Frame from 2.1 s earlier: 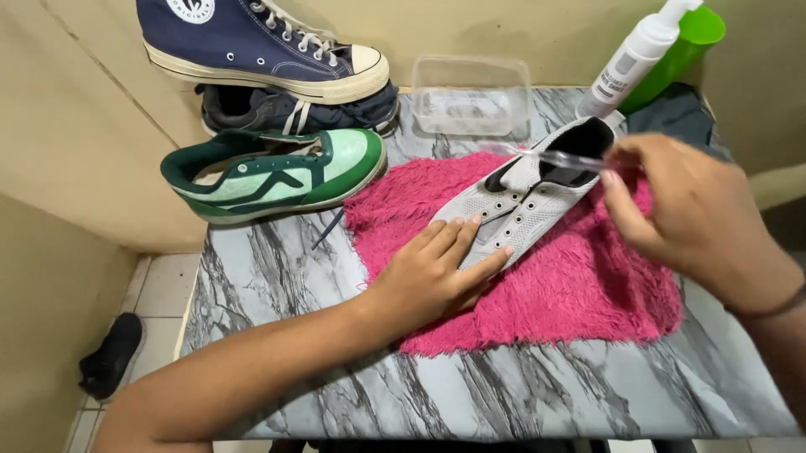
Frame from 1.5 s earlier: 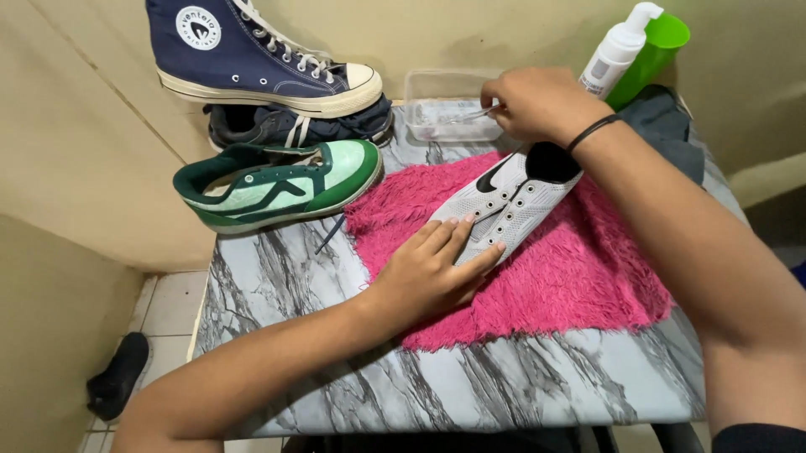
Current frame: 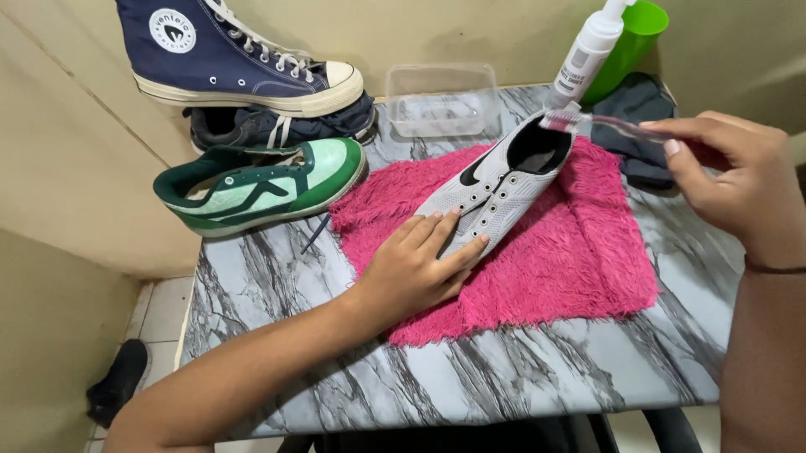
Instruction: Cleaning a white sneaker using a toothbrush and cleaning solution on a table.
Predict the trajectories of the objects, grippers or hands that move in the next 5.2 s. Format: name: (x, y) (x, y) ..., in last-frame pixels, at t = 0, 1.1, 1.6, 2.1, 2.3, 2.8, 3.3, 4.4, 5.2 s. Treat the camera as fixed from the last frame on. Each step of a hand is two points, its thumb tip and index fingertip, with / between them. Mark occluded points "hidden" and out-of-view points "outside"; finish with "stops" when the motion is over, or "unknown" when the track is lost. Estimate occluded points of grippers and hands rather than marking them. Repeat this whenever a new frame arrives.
clear pink toothbrush: (630, 128) (588, 193) (584, 200) (576, 193) (583, 187) (582, 188) (578, 186) (584, 203) (587, 173)
left hand: (470, 267)/(482, 237) (472, 263)/(481, 240) (471, 264)/(482, 239) (471, 266)/(481, 240) (473, 268)/(481, 238) (469, 267)/(482, 238) (470, 267)/(482, 238) (468, 270)/(458, 219) (469, 272)/(487, 234)
right hand: (670, 144)/(647, 132) (627, 203)/(589, 192) (622, 210)/(582, 203) (614, 213)/(575, 190) (618, 203)/(591, 183) (617, 208)/(586, 182) (629, 211)/(582, 178) (621, 215)/(585, 198) (616, 193)/(585, 169)

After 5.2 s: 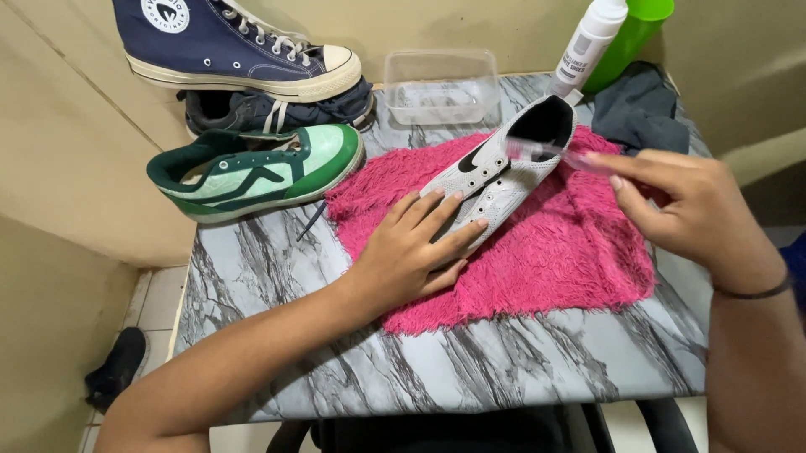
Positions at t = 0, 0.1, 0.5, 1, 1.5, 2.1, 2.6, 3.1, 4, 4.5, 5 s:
clear pink toothbrush: (586, 161) (567, 166) (527, 202) (523, 200) (537, 177) (580, 193) (581, 217) (540, 239) (565, 232) (547, 229) (553, 234)
left hand: (465, 261)/(484, 222) (463, 261)/(482, 225) (465, 256)/(480, 224) (465, 257)/(481, 223) (466, 259)/(482, 223) (467, 257)/(481, 223) (467, 259)/(483, 220) (468, 260)/(459, 218) (475, 282)/(457, 220) (468, 261)/(459, 219) (466, 262)/(459, 220)
right hand: (615, 182)/(584, 157) (601, 189)/(568, 168) (548, 233)/(518, 203) (553, 235)/(517, 201) (558, 217)/(537, 176) (620, 212)/(576, 193) (619, 240)/(577, 223) (578, 262)/(537, 240) (609, 255)/(562, 231) (584, 249)/(542, 228) (593, 255)/(553, 232)

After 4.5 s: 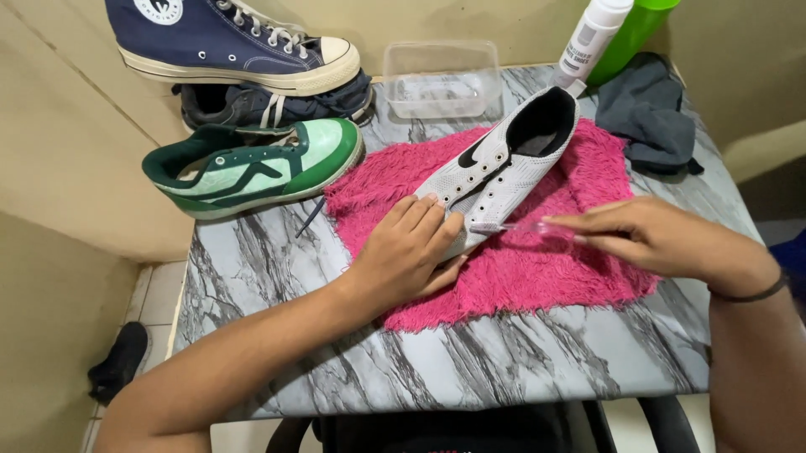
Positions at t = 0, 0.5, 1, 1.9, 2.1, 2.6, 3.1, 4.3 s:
clear pink toothbrush: (548, 226) (554, 231) (561, 233) (565, 178) (555, 158) (528, 204) (510, 221) (526, 198)
right hand: (585, 247)/(542, 226) (594, 253)/(553, 229) (603, 251)/(557, 230) (596, 202)/(563, 175) (586, 194)/(562, 153) (563, 235)/(538, 199) (551, 250)/(512, 217) (565, 240)/(535, 196)

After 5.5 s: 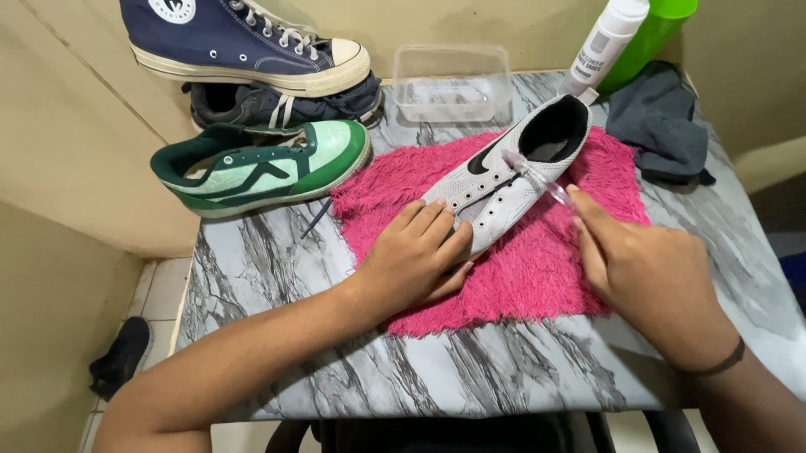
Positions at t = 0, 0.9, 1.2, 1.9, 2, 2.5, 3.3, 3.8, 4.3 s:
clear pink toothbrush: (562, 196) (573, 155) (533, 201) (495, 69) (483, 79) (487, 92) (589, 166) (626, 175) (611, 172)
left hand: (471, 261)/(464, 228) (471, 263)/(465, 230) (471, 261)/(464, 230) (467, 263)/(462, 228) (466, 262)/(461, 228) (467, 263)/(459, 228) (467, 264)/(489, 220) (472, 265)/(498, 230) (470, 261)/(495, 231)
right hand: (582, 228)/(573, 194) (585, 189)/(569, 152) (558, 226)/(534, 199) (494, 77)/(501, 69) (487, 84)/(486, 75) (497, 99)/(496, 90) (621, 184)/(607, 165) (660, 200)/(632, 167) (646, 197)/(610, 168)

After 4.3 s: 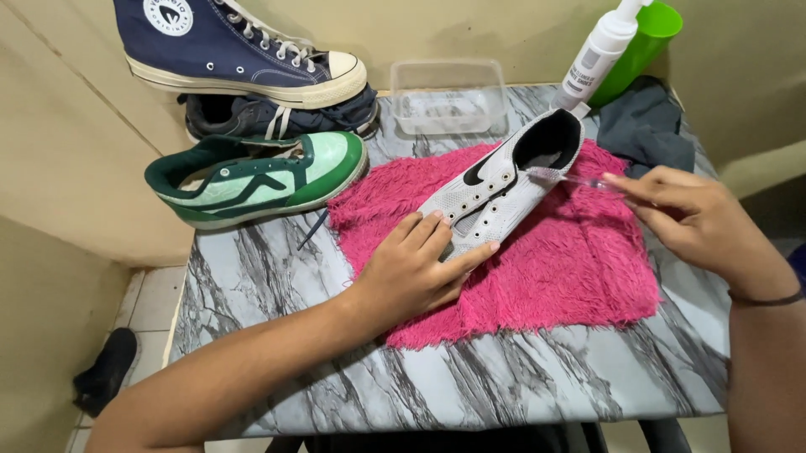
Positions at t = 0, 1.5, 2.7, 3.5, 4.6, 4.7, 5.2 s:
clear pink toothbrush: (604, 185) (633, 168) (638, 165) (639, 156) (662, 142) (664, 143) (628, 179)
right hand: (639, 209)/(604, 180) (670, 194)/(641, 164) (674, 193)/(654, 160) (666, 181)/(650, 156) (699, 179)/(675, 139) (691, 172)/(682, 138) (651, 200)/(638, 178)

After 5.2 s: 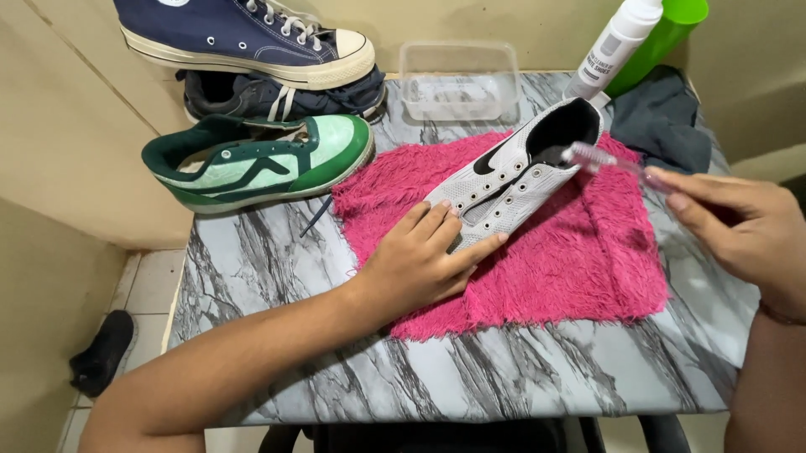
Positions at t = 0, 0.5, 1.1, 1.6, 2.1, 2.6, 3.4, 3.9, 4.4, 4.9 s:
clear pink toothbrush: (645, 175) (612, 180) (565, 192) (615, 190) (594, 193) (618, 173) (542, 203) (543, 210) (549, 195) (550, 200)
left hand: (478, 271)/(501, 236) (477, 267)/(499, 234) (479, 270)/(503, 229) (480, 268)/(473, 200) (477, 265)/(471, 195) (476, 270)/(498, 223) (478, 269)/(497, 225) (478, 265)/(491, 221) (477, 267)/(493, 223) (477, 269)/(495, 227)
right hand: (668, 198)/(655, 174) (640, 207)/(617, 175) (587, 226)/(574, 184) (648, 209)/(625, 184) (626, 223)/(605, 192) (643, 203)/(628, 176) (569, 244)/(547, 200) (573, 245)/(551, 206) (574, 232)/(561, 190) (576, 247)/(554, 194)

